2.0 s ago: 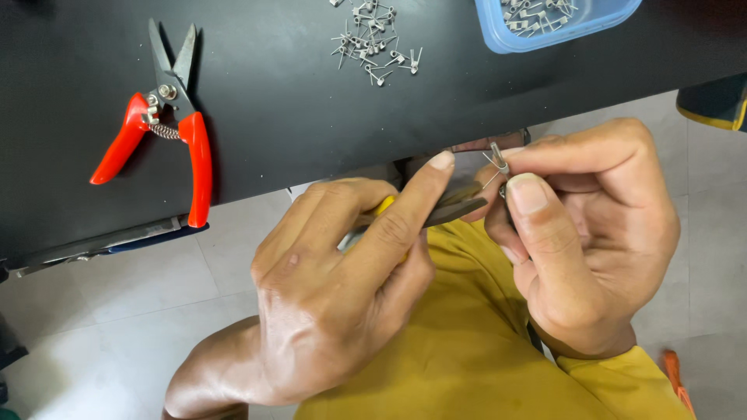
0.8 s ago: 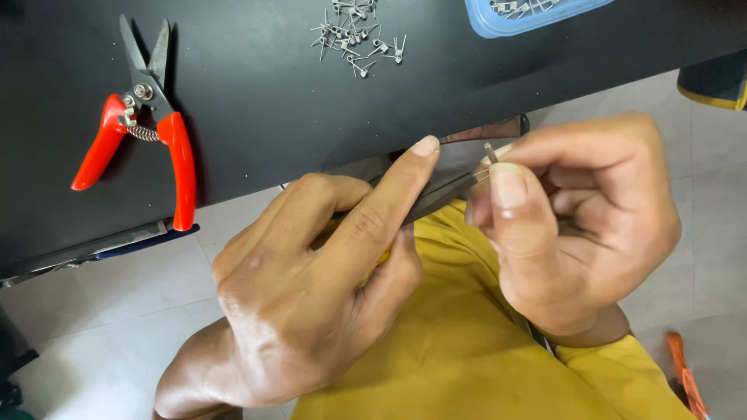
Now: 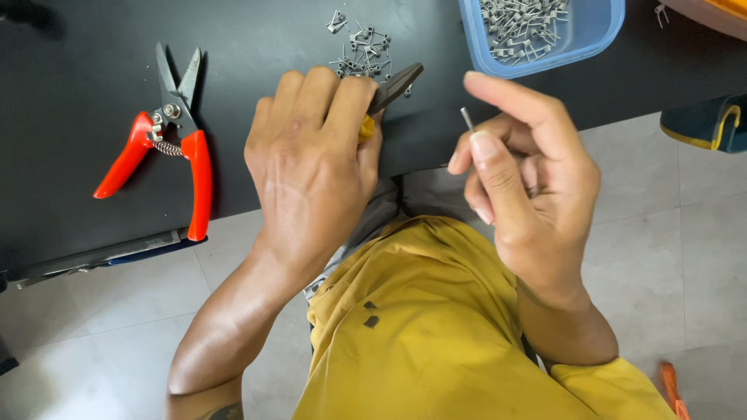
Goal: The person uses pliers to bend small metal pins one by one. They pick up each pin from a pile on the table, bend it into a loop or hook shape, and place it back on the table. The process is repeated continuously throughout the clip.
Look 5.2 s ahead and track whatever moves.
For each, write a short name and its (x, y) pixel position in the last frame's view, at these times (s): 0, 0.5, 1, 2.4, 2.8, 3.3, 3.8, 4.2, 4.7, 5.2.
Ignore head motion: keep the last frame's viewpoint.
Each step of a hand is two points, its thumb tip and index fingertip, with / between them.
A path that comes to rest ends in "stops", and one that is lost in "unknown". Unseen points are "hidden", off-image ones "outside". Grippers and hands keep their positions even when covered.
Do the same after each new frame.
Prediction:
yellow-handled pliers: (381, 103) (346, 168) (357, 182) (423, 210) (412, 224) (416, 232) (447, 231) (440, 220) (438, 232) (403, 88)
black-handled metal rod tool: (470, 125) (458, 215) (445, 167) (473, 166) (498, 223) (494, 205) (510, 229) (513, 220) (520, 192) (524, 113)
small coiled metal pin: (402, 144) (420, 172) (438, 155) (475, 172) (480, 197) (488, 181) (500, 202) (505, 194) (518, 196) hidden
left hand: (364, 109)/(365, 104) (404, 173)/(401, 169) (411, 176)/(392, 143) (387, 207)/(419, 171) (403, 216)/(426, 180) (392, 227)/(423, 191) (419, 226)/(449, 191) (391, 213)/(438, 181) (376, 231)/(441, 187) (398, 99)/(402, 65)
right hand: (482, 133)/(474, 83) (442, 179)/(427, 160) (454, 168)/(454, 157) (486, 179)/(498, 165) (499, 191)/(487, 201) (512, 196)/(514, 180) (523, 204)/(516, 202) (521, 186)/(509, 196) (537, 193)/(537, 197) (535, 123)/(534, 69)

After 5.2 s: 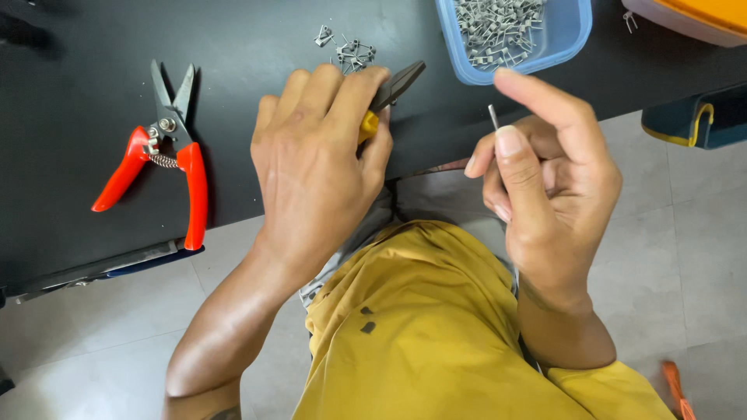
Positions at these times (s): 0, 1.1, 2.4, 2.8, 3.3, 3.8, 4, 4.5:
yellow-handled pliers: (383, 100) (414, 257) (408, 233) (404, 224) (429, 225) (427, 218) (430, 221) (368, 155)
black-handled metal rod tool: (495, 121) (453, 221) (491, 231) (479, 206) (484, 229) (491, 215) (491, 186) (526, 125)
small coiled metal pin: hidden (414, 184) (469, 203) (469, 180) (471, 197) (481, 191) (485, 194) (520, 136)
left hand: (379, 111)/(381, 79) (416, 207)/(401, 180) (397, 232)/(420, 195) (380, 223)/(404, 187) (389, 223)/(429, 189) (371, 214)/(423, 178) (373, 221)/(425, 181) (371, 153)/(381, 116)
right hand: (504, 130)/(502, 80) (440, 195)/(409, 175) (490, 202)/(480, 203) (499, 191)/(485, 179) (492, 201)/(489, 194) (496, 181)/(498, 188) (498, 190)/(494, 186) (538, 135)/(536, 145)

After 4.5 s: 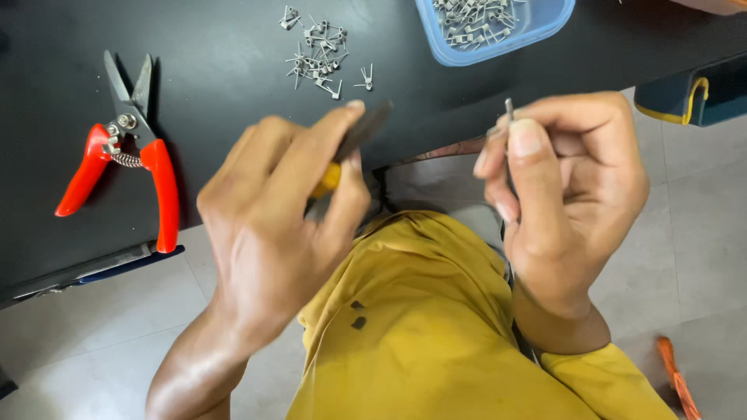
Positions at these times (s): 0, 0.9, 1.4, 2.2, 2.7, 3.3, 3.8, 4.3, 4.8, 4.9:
yellow-handled pliers: (343, 152) (412, 265) (392, 187) (400, 217) (407, 219) (424, 221) (414, 211) (334, 155) (336, 133) (329, 156)
black-handled metal rod tool: (510, 114) (456, 221) (502, 204) (488, 213) (475, 200) (487, 215) (478, 170) (521, 118) (436, 186) (433, 186)
small coiled metal pin: hidden hidden (437, 153) (467, 184) (468, 174) (475, 191) (473, 179) (514, 129) hidden hidden
small coiled metal pin: (335, 94) (335, 94) (335, 94) (335, 94) (335, 94) (335, 94) (335, 94) (335, 94) (370, 119) (378, 132)
left hand: (346, 149)/(354, 109) (395, 194)/(402, 182) (377, 199)/(397, 145) (388, 218)/(409, 176) (374, 216)/(404, 178) (388, 216)/(423, 182) (364, 206)/(413, 165) (338, 150)/(349, 111) (359, 122)/(353, 125) (369, 139)/(356, 142)
right hand: (523, 125)/(522, 136) (447, 192)/(402, 177) (449, 161)/(460, 150) (488, 177)/(473, 191) (491, 189)/(486, 173) (496, 185)/(485, 195) (484, 175)/(494, 165) (538, 118)/(537, 134) (420, 144)/(382, 122) (428, 155)/(387, 135)

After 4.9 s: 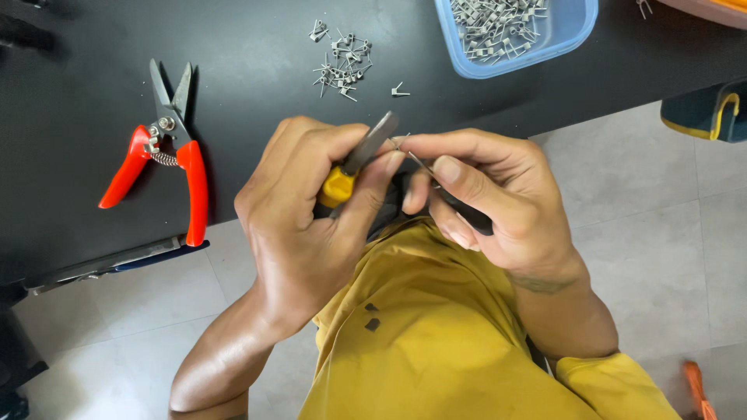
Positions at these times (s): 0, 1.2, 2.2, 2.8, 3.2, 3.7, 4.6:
yellow-handled pliers: (351, 166) (417, 209) (428, 223) (422, 230) (422, 215) (382, 111) (390, 191)
black-handled metal rod tool: (449, 196) (509, 209) (485, 217) (499, 221) (488, 175) (548, 91) (460, 165)
small coiled metal pin: (398, 144) (471, 172) (479, 191) (491, 199) (484, 184) (530, 80) hidden
small coiled metal pin: (397, 91) (397, 91) (397, 91) (397, 91) (397, 91) (412, 112) (441, 154)
left hand: (390, 151)/(377, 152) (392, 219)/(417, 174) (389, 211)/(429, 181) (384, 217)/(422, 189) (376, 211)/(420, 172) (383, 111)/(389, 87) (410, 156)/(424, 163)
right hand: (446, 167)/(407, 147) (485, 178)/(496, 167) (502, 202)/(501, 194) (504, 184)/(490, 205) (497, 182)/(509, 177) (558, 99)/(554, 83) (462, 171)/(453, 157)

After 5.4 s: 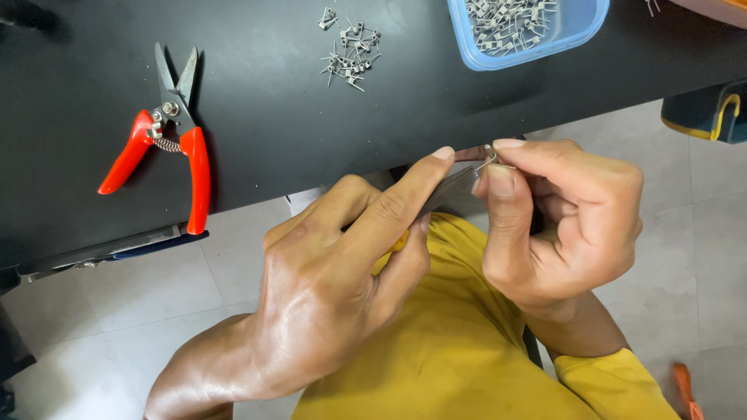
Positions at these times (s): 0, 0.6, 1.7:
black-handled metal rod tool: (491, 155) (503, 176) (509, 210)
small coiled metal pin: (489, 161) (497, 163) (501, 182)
right hand: (506, 164)/(511, 150) (511, 188)/(503, 166) (516, 171)/(507, 183)

